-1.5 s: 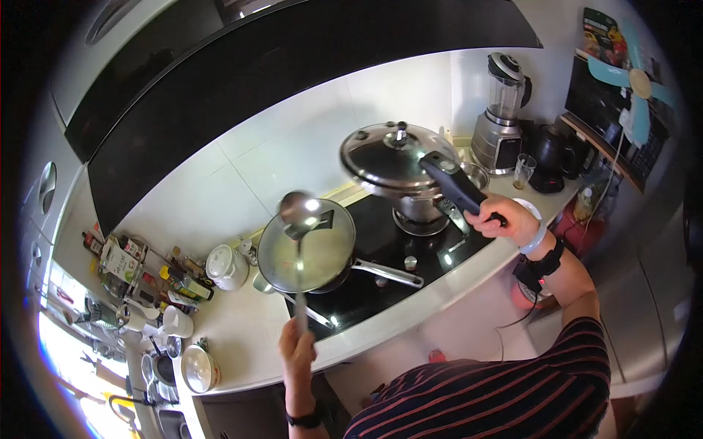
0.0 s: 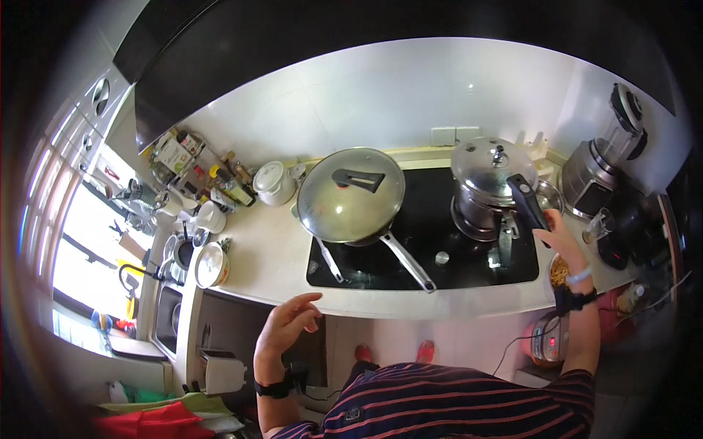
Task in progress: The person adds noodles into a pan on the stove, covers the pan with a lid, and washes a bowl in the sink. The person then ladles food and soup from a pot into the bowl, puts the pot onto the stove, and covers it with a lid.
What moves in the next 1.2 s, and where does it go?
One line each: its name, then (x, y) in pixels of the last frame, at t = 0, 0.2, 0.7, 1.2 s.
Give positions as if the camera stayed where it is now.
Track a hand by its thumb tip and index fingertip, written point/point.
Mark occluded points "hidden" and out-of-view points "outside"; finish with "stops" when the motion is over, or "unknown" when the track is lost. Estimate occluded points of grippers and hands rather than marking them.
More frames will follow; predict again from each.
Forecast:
left hand: (313, 311)/(319, 294) (272, 318)/(276, 303) (224, 339)/(227, 329) (190, 308)/(192, 309)
right hand: (536, 232)/(537, 216) (553, 251)/(559, 236) (288, 334)/(283, 334) (239, 283)/(240, 282)

